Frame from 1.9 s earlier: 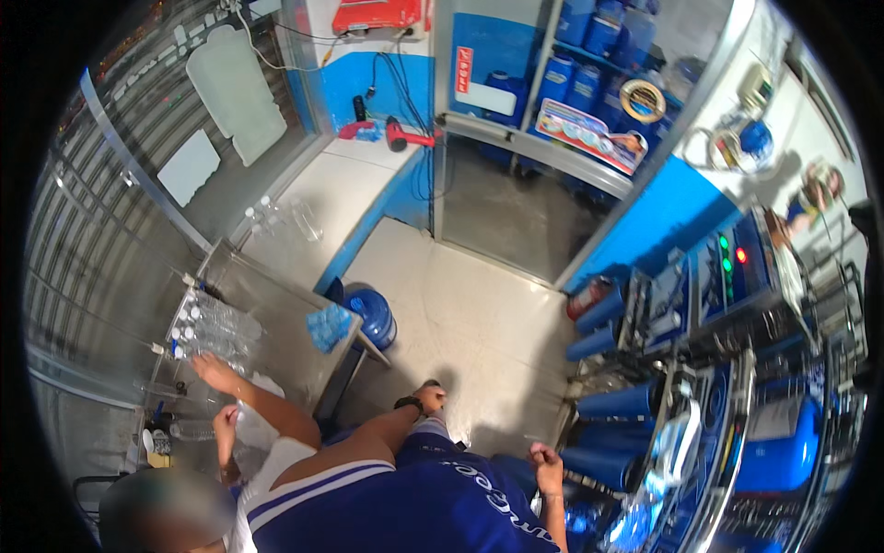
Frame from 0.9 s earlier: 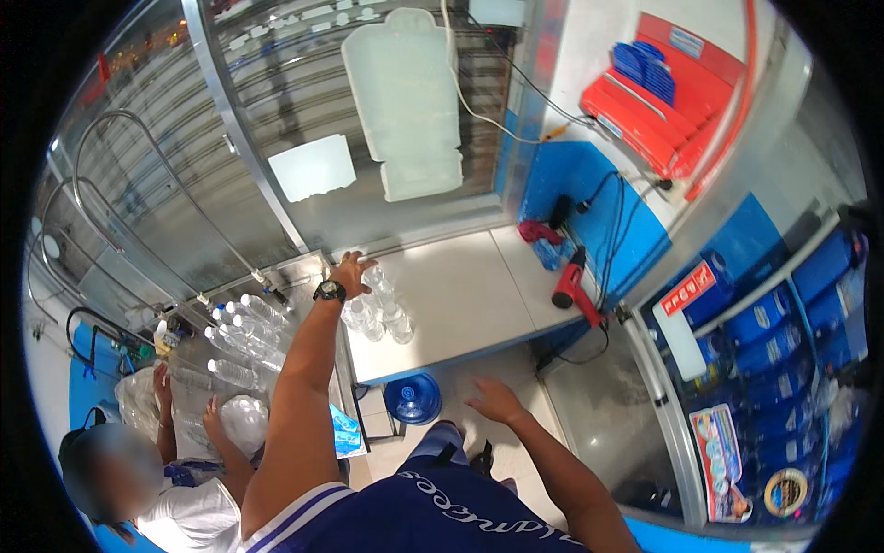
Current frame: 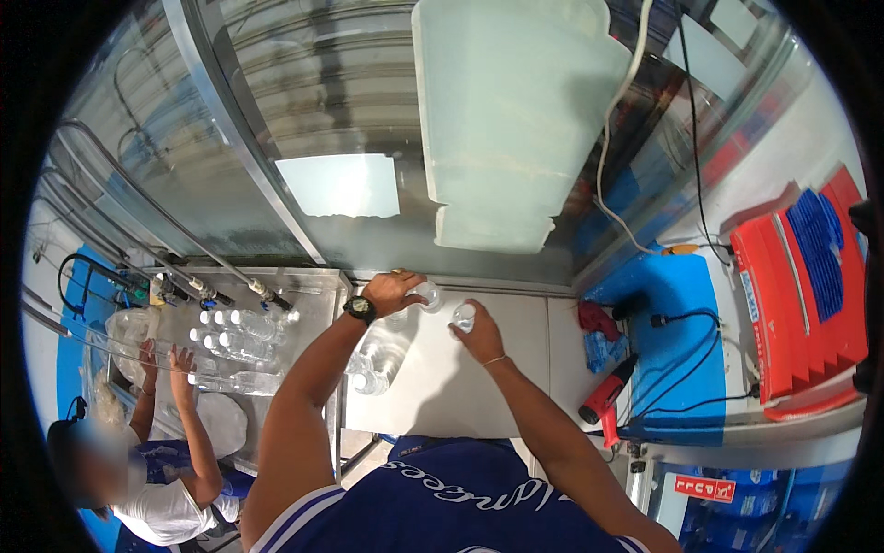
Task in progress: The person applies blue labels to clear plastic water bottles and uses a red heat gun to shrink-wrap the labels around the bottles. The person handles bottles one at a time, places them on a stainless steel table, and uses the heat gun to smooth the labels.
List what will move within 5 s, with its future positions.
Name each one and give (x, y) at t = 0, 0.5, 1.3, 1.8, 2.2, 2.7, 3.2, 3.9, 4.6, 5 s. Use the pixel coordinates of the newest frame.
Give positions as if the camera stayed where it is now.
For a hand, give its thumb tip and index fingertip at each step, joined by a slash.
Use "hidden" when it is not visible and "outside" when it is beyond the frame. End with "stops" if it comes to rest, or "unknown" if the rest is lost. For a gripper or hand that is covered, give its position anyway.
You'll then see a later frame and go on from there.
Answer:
clear water bottle: hidden (363, 367) (344, 360) (380, 332) (371, 307) (368, 296) stops
clear water bottle: (367, 382) (367, 382) (368, 383) (501, 335) (509, 313) (507, 307) stops
clear water bottle: hidden hidden hidden hidden hidden hidden hidden hidden (345, 344) (477, 354)
left hand: (426, 303)/(424, 279) (430, 304)/(423, 282) (356, 380)/(346, 338) (395, 344)/(370, 318) (390, 318)/(360, 294) (387, 313)/(360, 280) (402, 318)/(359, 284) (258, 308)/(235, 305) (356, 346)/(343, 334) (298, 340)/(288, 318)
right hand: (450, 326)/(469, 300) (454, 313)/(471, 284) (371, 403)/(363, 366) (487, 345)/(511, 325) (495, 322)/(519, 302) (494, 319)/(517, 297) (492, 325)/(520, 301) (501, 405)/(510, 392) (407, 382)/(413, 346) (463, 361)/(482, 341)

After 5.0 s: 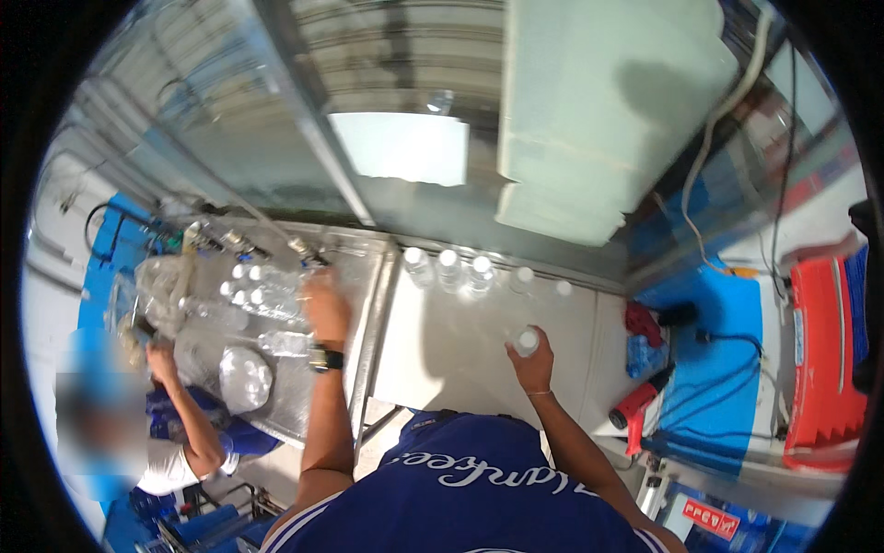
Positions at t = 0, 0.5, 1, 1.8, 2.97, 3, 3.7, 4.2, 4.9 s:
clear water bottle: (524, 341) (551, 332) stops
clear water bottle: hidden (290, 302) (477, 348) (514, 321) stops
clear water bottle: hidden hidden hidden (288, 282) (471, 318) stops
clear water bottle: hidden hidden hidden hidden hidden hidden (402, 296) (441, 302) (440, 306)
left hand: (336, 302)/(328, 279) (283, 297)/(278, 284) (473, 357)/(477, 338) (283, 281)/(280, 267) (386, 326)/(373, 297) (365, 320)/(351, 291) (401, 308)/(396, 296) (447, 320)/(443, 276) (380, 321)/(379, 311)
right hand: (505, 345)/(528, 326) (529, 331)/(554, 323) (460, 354)/(478, 329) (489, 324)/(523, 308) (457, 387)/(464, 369) (455, 387)/(462, 369) stops

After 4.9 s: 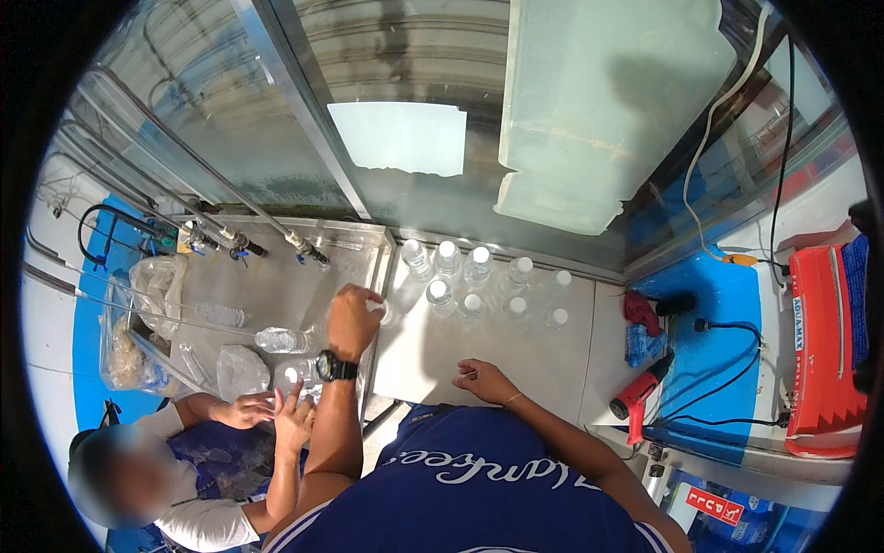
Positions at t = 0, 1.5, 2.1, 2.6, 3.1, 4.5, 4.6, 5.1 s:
clear water bottle: (378, 311) (408, 292) stops
clear water bottle: hidden (323, 373) (546, 359) (553, 351) stops
clear water bottle: hidden (329, 402) (485, 354) (506, 344) stops
clear water bottle: hidden (293, 404) (293, 404) (293, 404) (295, 396) (439, 352) stops
left hand: (379, 315)/(378, 305) (332, 413)/(318, 394) (480, 368)/(488, 350) (506, 357)/(506, 323) (273, 394)/(264, 381) (471, 429)/(474, 416) (493, 433)/(498, 423) (601, 373)/(606, 360)
right hand: (453, 382)/(459, 367) (329, 380)/(311, 356) (532, 358)/(552, 343) (538, 354)/(565, 330) (601, 407)/(614, 397) (631, 338)/(651, 329) (622, 345)/(647, 332) (613, 360)/(644, 339)

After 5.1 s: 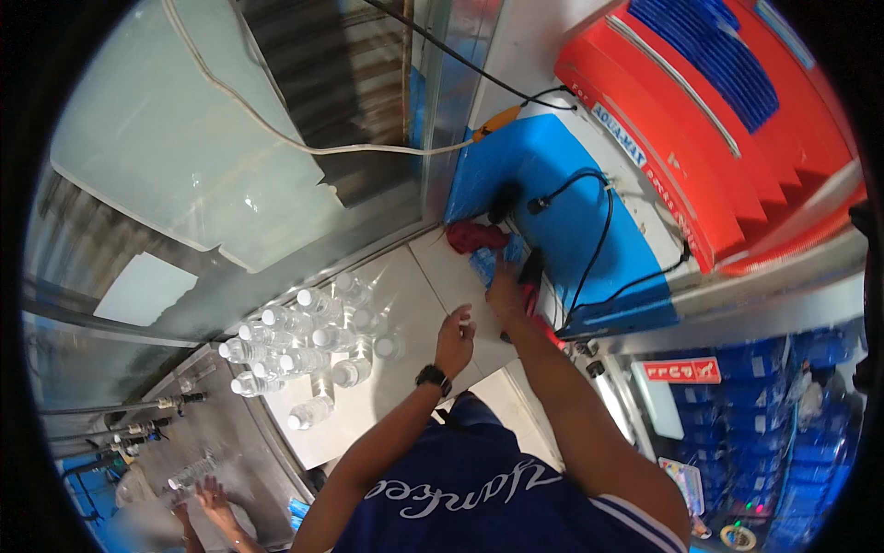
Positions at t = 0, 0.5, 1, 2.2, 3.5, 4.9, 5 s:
stack of blue labels: (488, 265) (493, 295) (461, 338) (376, 438) (384, 420) (312, 396) (312, 393)
left hand: (471, 321)/(468, 305) (479, 300)/(483, 300) (460, 336)/(465, 335) (383, 408)/(388, 405) (389, 391)/(392, 387) (360, 375)/(351, 362) (360, 370)/(347, 357)
right hand: (488, 293)/(501, 254) (485, 319)/(494, 302) (463, 334)/(467, 329) (387, 353)/(391, 318) (368, 320)/(366, 309) (367, 354)/(364, 335) (363, 367)/(364, 358)

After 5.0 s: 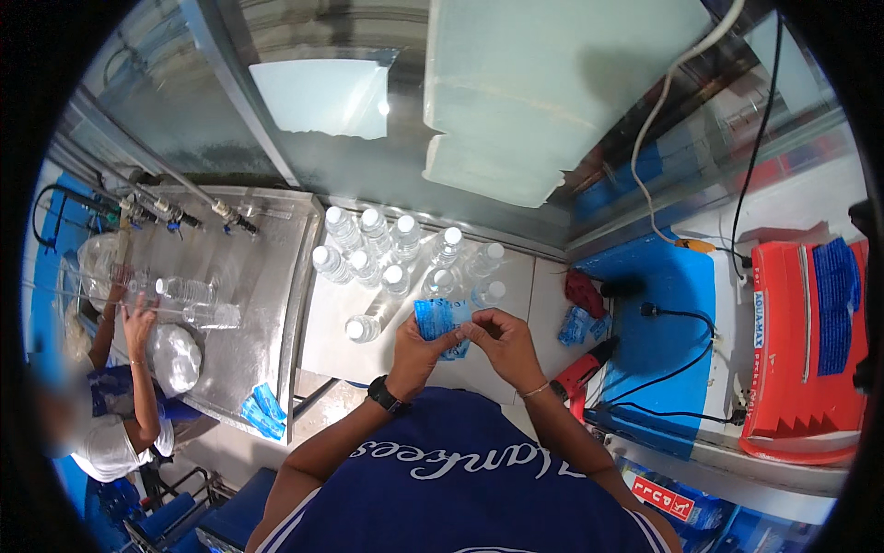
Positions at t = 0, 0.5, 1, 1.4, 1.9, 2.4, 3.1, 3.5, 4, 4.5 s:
stack of blue labels: (439, 325) (424, 330) (409, 331) (420, 316) (417, 311) (416, 306) (407, 307) (397, 305) (393, 320) (401, 315)
blue label sleeve: (461, 315) (495, 250) (480, 260) stops
blue label sleeve: hidden hidden hidden hidden hidden (433, 291) (435, 288) (473, 241) (447, 244) (443, 251)
left hand: (459, 331)/(451, 310) (440, 322)/(437, 312) (415, 323)/(417, 314) (427, 311)/(428, 301) (427, 308)/(425, 296) (436, 306)/(426, 295) (435, 306)/(419, 289) (421, 300)/(407, 285) (417, 314)/(404, 302) (407, 310)/(406, 298)
right hand: (464, 330)/(465, 323) (495, 262)/(503, 255) (491, 270)/(481, 248) (484, 261)/(487, 230) (475, 258)/(481, 232) (447, 296)/(447, 298) (445, 295)/(447, 295) (475, 251)/(483, 248) (454, 248)/(450, 230) (452, 254)/(435, 228)

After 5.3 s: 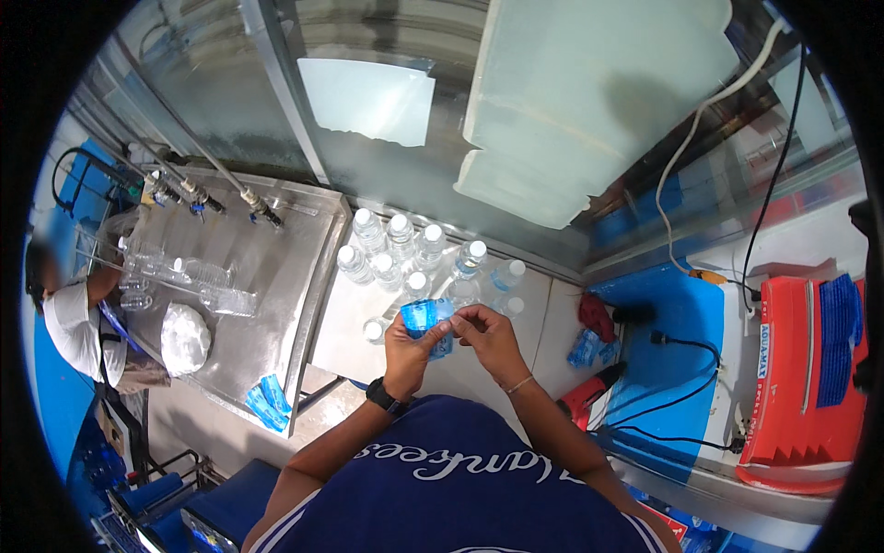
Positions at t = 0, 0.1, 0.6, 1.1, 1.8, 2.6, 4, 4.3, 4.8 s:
stack of blue labels: (424, 324) (425, 324) (416, 333) (411, 342) (415, 351) (431, 395) (386, 377) (387, 370) (361, 373)
blue label sleeve: (443, 310) (446, 313) (473, 288) (459, 298) stops
blue label sleeve: hidden hidden hidden hidden hidden (450, 395) (437, 338) stops
blue label sleeve: hidden hidden hidden hidden hidden hidden hidden (405, 365) (404, 337)
left hand: (447, 323)/(437, 311) (449, 324)/(438, 312) (437, 327)/(427, 319) (425, 333)/(422, 325) (424, 347)/(424, 333) (455, 397)/(438, 380) (394, 379)/(396, 367) (403, 378)/(398, 364) (375, 366)/(374, 363)
right hand: (453, 319)/(452, 320) (461, 321)/(457, 322) (481, 304)/(484, 297) (472, 303)/(459, 294) (455, 295)/(447, 288) (459, 392)/(455, 388) (436, 370)/(460, 354) (409, 375)/(410, 371) (402, 348)/(407, 347)

